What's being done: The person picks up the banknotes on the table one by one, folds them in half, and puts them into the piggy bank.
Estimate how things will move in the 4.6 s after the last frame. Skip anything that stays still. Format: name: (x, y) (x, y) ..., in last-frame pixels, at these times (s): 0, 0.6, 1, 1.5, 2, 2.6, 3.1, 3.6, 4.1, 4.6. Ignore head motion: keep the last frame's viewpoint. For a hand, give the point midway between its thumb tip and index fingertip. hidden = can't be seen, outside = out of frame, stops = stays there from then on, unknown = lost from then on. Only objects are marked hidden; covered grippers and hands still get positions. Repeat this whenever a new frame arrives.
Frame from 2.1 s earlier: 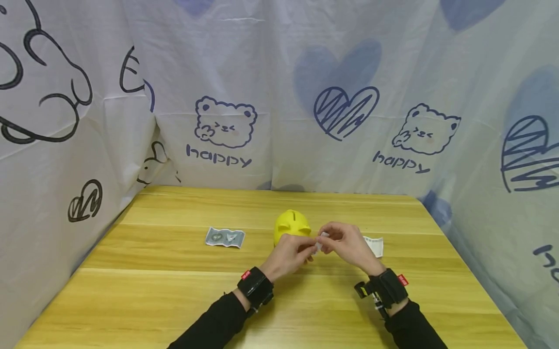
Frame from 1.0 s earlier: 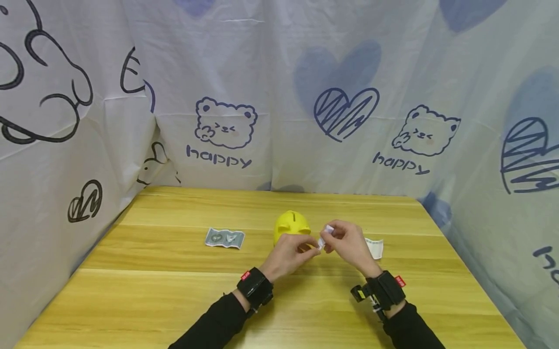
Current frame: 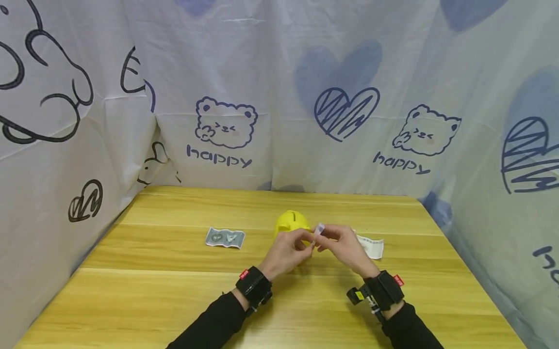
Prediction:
purple banknote: (318, 233) (317, 232) (316, 232) (317, 232) (320, 230) (318, 223) (315, 220) stops
left hand: (311, 241) (311, 240) (310, 240) (310, 240) (298, 225) (295, 218) stops
right hand: (309, 231) (307, 232) (306, 232) (308, 233) (313, 229) (310, 223) (306, 219) stops

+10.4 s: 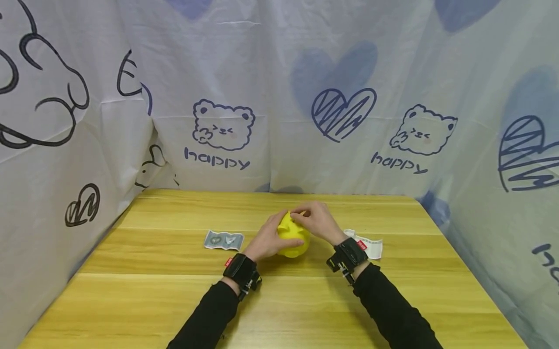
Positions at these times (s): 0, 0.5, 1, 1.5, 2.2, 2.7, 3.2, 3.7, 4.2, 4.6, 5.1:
left hand: (292, 221) (293, 221) (292, 221) (292, 221) (289, 221) (281, 223) (275, 227) (260, 227) (247, 227) (235, 226) (231, 232)
right hand: (288, 212) (290, 215) (290, 214) (290, 214) (293, 213) (292, 216) (285, 220) (273, 226) (259, 235) (251, 246) (249, 249)

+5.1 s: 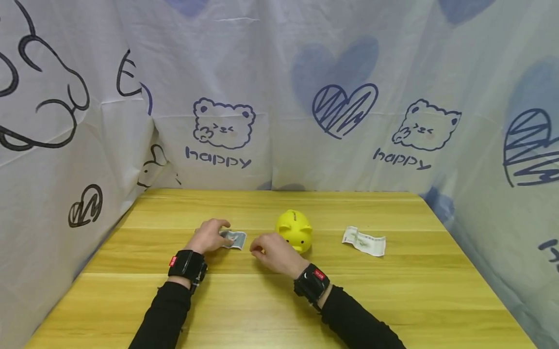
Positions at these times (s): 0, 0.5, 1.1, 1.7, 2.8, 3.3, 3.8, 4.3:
gray-green banknote: (231, 239) (231, 239) (230, 240) (235, 244) (243, 241) (245, 241) (249, 232) (251, 225)
left hand: (233, 231) (230, 235) (231, 237) (233, 234) (246, 227) (248, 222) (244, 207) (250, 212)
right hand: (251, 247) (246, 246) (249, 245) (251, 241) (255, 231) (253, 235) (255, 230) (258, 224)

